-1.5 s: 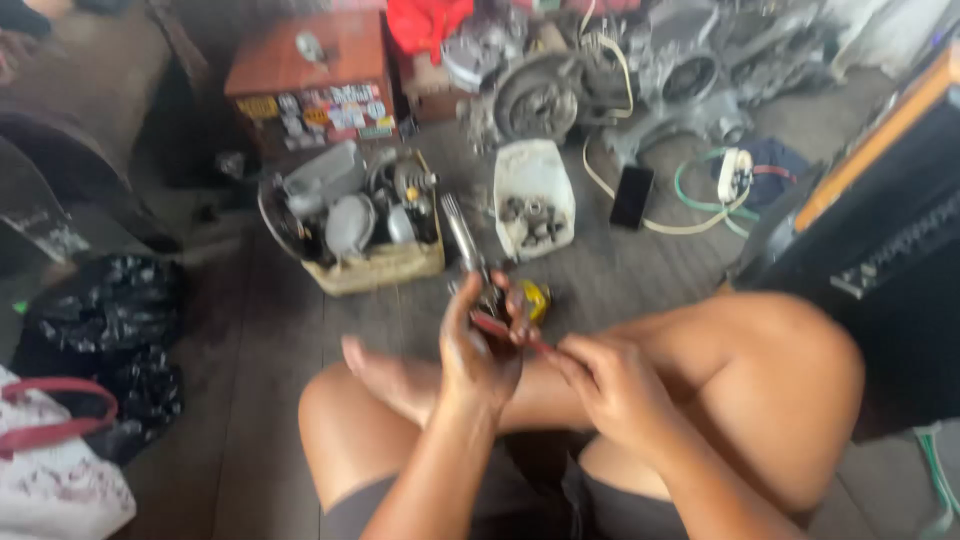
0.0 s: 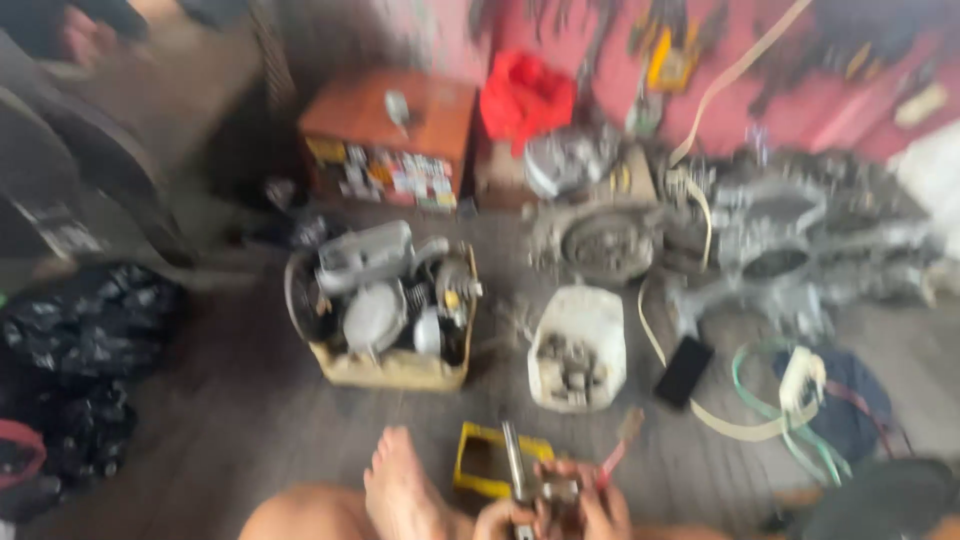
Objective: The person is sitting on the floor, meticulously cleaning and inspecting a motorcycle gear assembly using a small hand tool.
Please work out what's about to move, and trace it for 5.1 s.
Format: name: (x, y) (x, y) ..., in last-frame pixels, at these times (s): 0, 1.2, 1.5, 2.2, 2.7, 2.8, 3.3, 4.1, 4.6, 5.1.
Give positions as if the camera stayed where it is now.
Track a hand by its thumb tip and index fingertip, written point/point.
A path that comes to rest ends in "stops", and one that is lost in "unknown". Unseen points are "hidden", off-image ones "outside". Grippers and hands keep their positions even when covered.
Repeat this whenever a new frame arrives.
toothed sector gear with metal shaft: (528, 489) outside outside (497, 508) (492, 513) (493, 511) (487, 512) (480, 530) outside outside
red toothbrush: (615, 456) outside (546, 535) (599, 508) (590, 504) (588, 501) (596, 494) (581, 521) (571, 537) outside
left hand: (409, 466)/(412, 463) outside/(554, 536) outside (549, 531)/(536, 492) (538, 527)/(522, 491) (536, 516)/(522, 485) (533, 539)/(519, 497) outside/(503, 522) outside/(508, 533) outside
right hand: (582, 486)/(564, 469) outside/(557, 535) outside/(542, 521) (608, 523)/(588, 522) (609, 503)/(601, 505) (614, 506)/(602, 508) (614, 514)/(609, 508) (602, 536)/(599, 524) outside/(587, 532) outside

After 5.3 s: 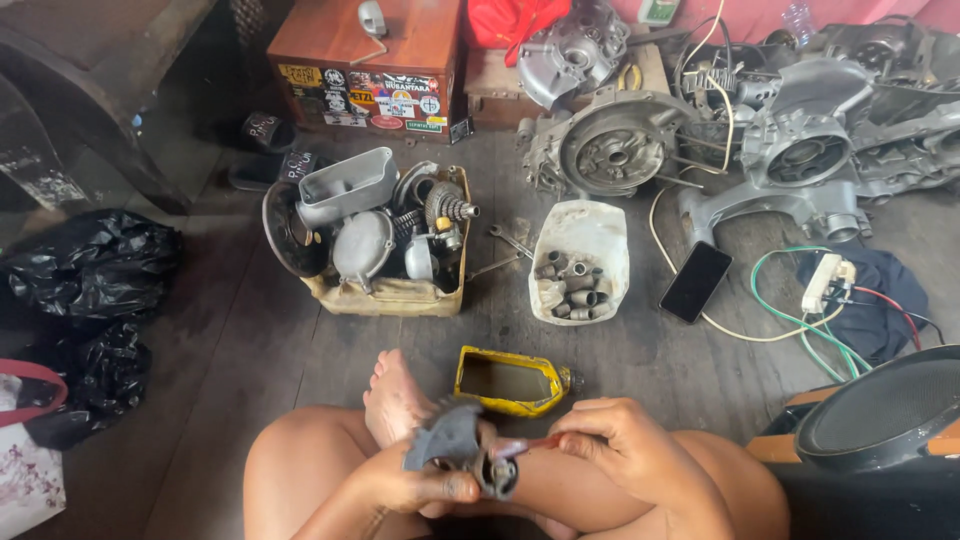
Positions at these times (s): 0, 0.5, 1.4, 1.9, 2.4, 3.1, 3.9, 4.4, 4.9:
toothed sector gear with metal shaft: (462, 447) (459, 465) (430, 414) (472, 432) (475, 427) (476, 425) (445, 399) (455, 406) (489, 419)
red toothbrush: (534, 444) (544, 426) (587, 382) (564, 398) (558, 405) (535, 429) (548, 409) (549, 417) (516, 367)
left hand: (474, 494)/(487, 462) (508, 448)/(474, 421) (489, 408)/(447, 378) (507, 401)/(480, 377) (498, 397)/(483, 375) (488, 477)/(492, 456) (493, 412)/(482, 383) (491, 427)/(480, 403) (482, 407)/(484, 381)
right hand: (560, 445)/(554, 445) (570, 443)/(564, 448) (616, 417)/(610, 417) (592, 435)/(584, 428) (586, 447)/(576, 443) (566, 414)/(554, 423) (579, 423)/(572, 413) (577, 437)/(571, 423) (538, 408)/(530, 418)

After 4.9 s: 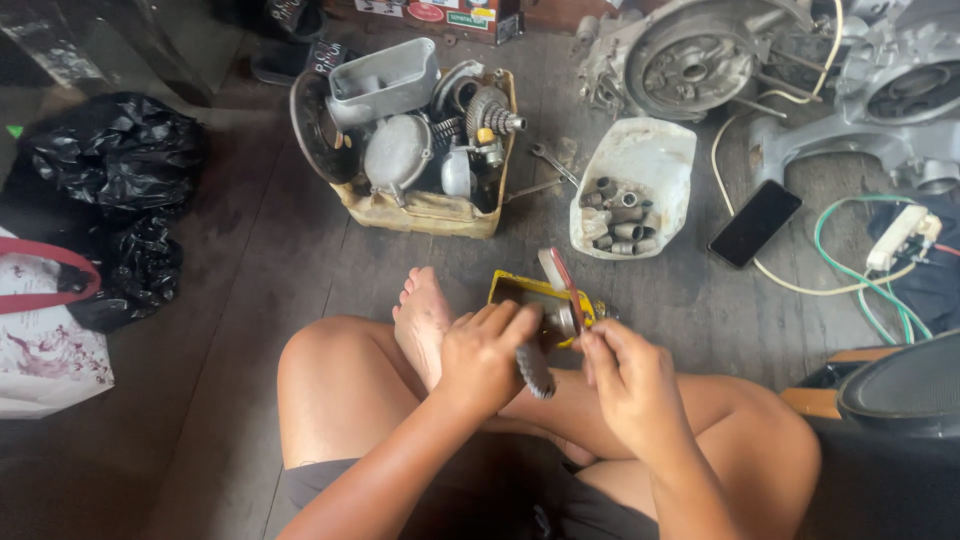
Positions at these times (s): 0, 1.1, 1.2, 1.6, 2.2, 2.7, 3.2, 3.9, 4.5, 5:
toothed sector gear with metal shaft: (537, 348) (524, 348) (524, 349) (473, 312) (498, 318) (502, 309) (520, 303) (519, 319) (515, 319) (534, 323)
red toothbrush: (569, 297) (580, 356) (584, 356) (660, 288) (566, 313) (567, 315) (570, 310) (583, 307) (601, 289) (598, 291)
left hand: (529, 335)/(535, 309) (531, 384)/(546, 366) (533, 383)/(567, 365) (522, 311)/(503, 285) (528, 307)/(507, 283) (528, 316)/(522, 308) (432, 268)/(450, 276) (553, 324)/(538, 313) (547, 319)/(532, 308) (558, 326)/(539, 320)
right hand: (590, 342)/(579, 351) (613, 359)/(599, 345) (623, 354)/(608, 349) (678, 323)/(665, 323) (588, 350)/(575, 360) (584, 347)/(573, 357) (593, 326)/(590, 334) (603, 321)/(600, 314) (627, 305)/(624, 308) (625, 308)/(624, 311)

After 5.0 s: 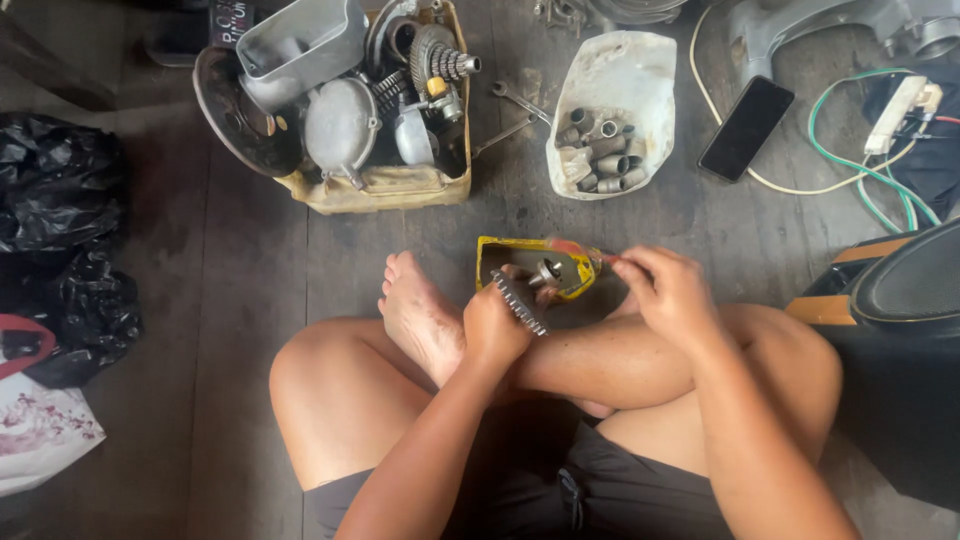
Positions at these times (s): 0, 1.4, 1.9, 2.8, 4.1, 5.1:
toothed sector gear with metal shaft: (523, 295) (504, 271) (503, 272) (500, 275) (538, 293) (526, 305)
red toothbrush: (586, 252) (546, 276) (543, 280) (537, 284) (583, 294) (565, 287)
left hand: (550, 295)/(528, 291) (532, 283)/(526, 274) (532, 284)/(527, 269) (529, 289)/(518, 298) (538, 313)/(537, 291) (508, 280)/(526, 290)
right hand: (618, 266)/(617, 269) (579, 292)/(577, 290) (572, 292)/(568, 294) (571, 296)/(570, 295) (618, 299)/(619, 312) (597, 289)/(599, 287)

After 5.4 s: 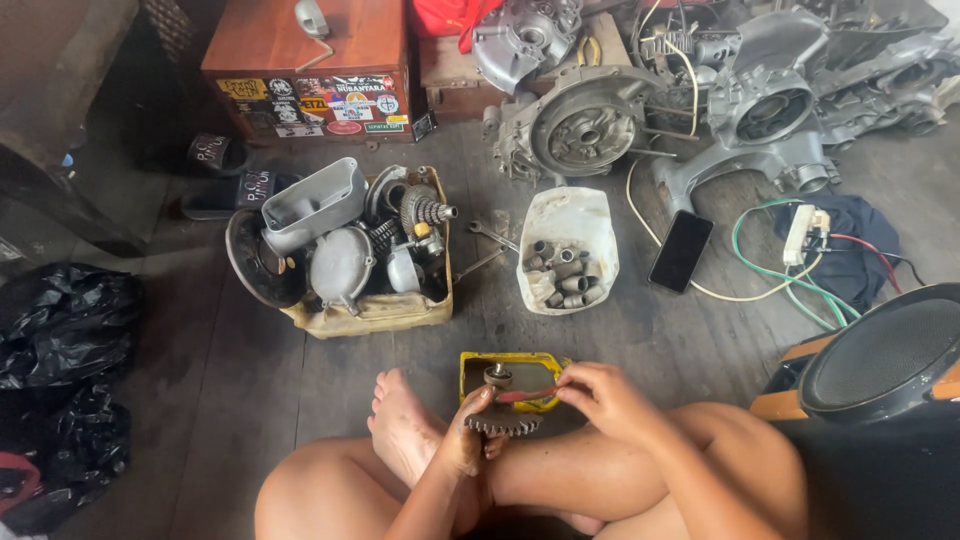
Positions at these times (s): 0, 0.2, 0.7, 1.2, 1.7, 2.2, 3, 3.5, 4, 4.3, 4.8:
left hand: (485, 389)/(509, 395) (484, 387)/(509, 391) (484, 386)/(511, 383) (464, 374)/(501, 379) (472, 372)/(511, 378) (469, 373)/(505, 384) (470, 373)/(510, 393) (464, 374)/(510, 388) (471, 375)/(512, 392) stops

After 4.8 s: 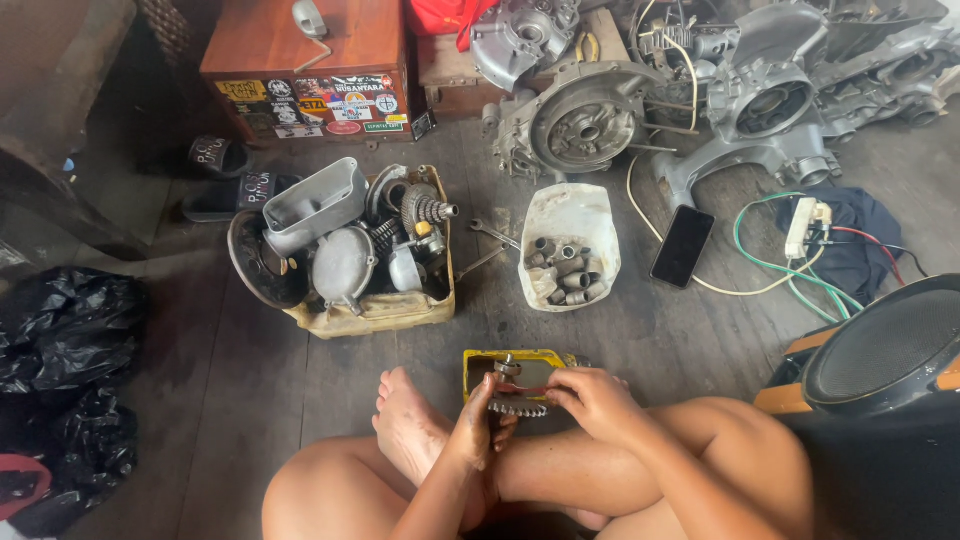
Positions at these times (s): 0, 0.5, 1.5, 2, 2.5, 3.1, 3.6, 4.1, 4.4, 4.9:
red toothbrush: (528, 390) (530, 382) (531, 390) (532, 397) (541, 388) (547, 397) (545, 404) (547, 408) (557, 378) (554, 400)
left hand: (479, 374)/(512, 390) (485, 374)/(513, 384) (499, 382)/(516, 388) (497, 383)/(521, 380) (500, 382)/(523, 378) (505, 394)/(507, 380) (506, 389)/(508, 399) (496, 385)/(500, 404) (494, 386)/(495, 408) (489, 380)/(496, 407)
right hand: (554, 394)/(554, 397) (558, 388)/(558, 389) (554, 394)/(554, 394) (555, 397)/(554, 394) (571, 389)/(567, 387) (586, 403)/(579, 409) (578, 407)/(571, 412) (584, 411)/(578, 418) (587, 388)/(583, 390) (584, 401)/(580, 409)

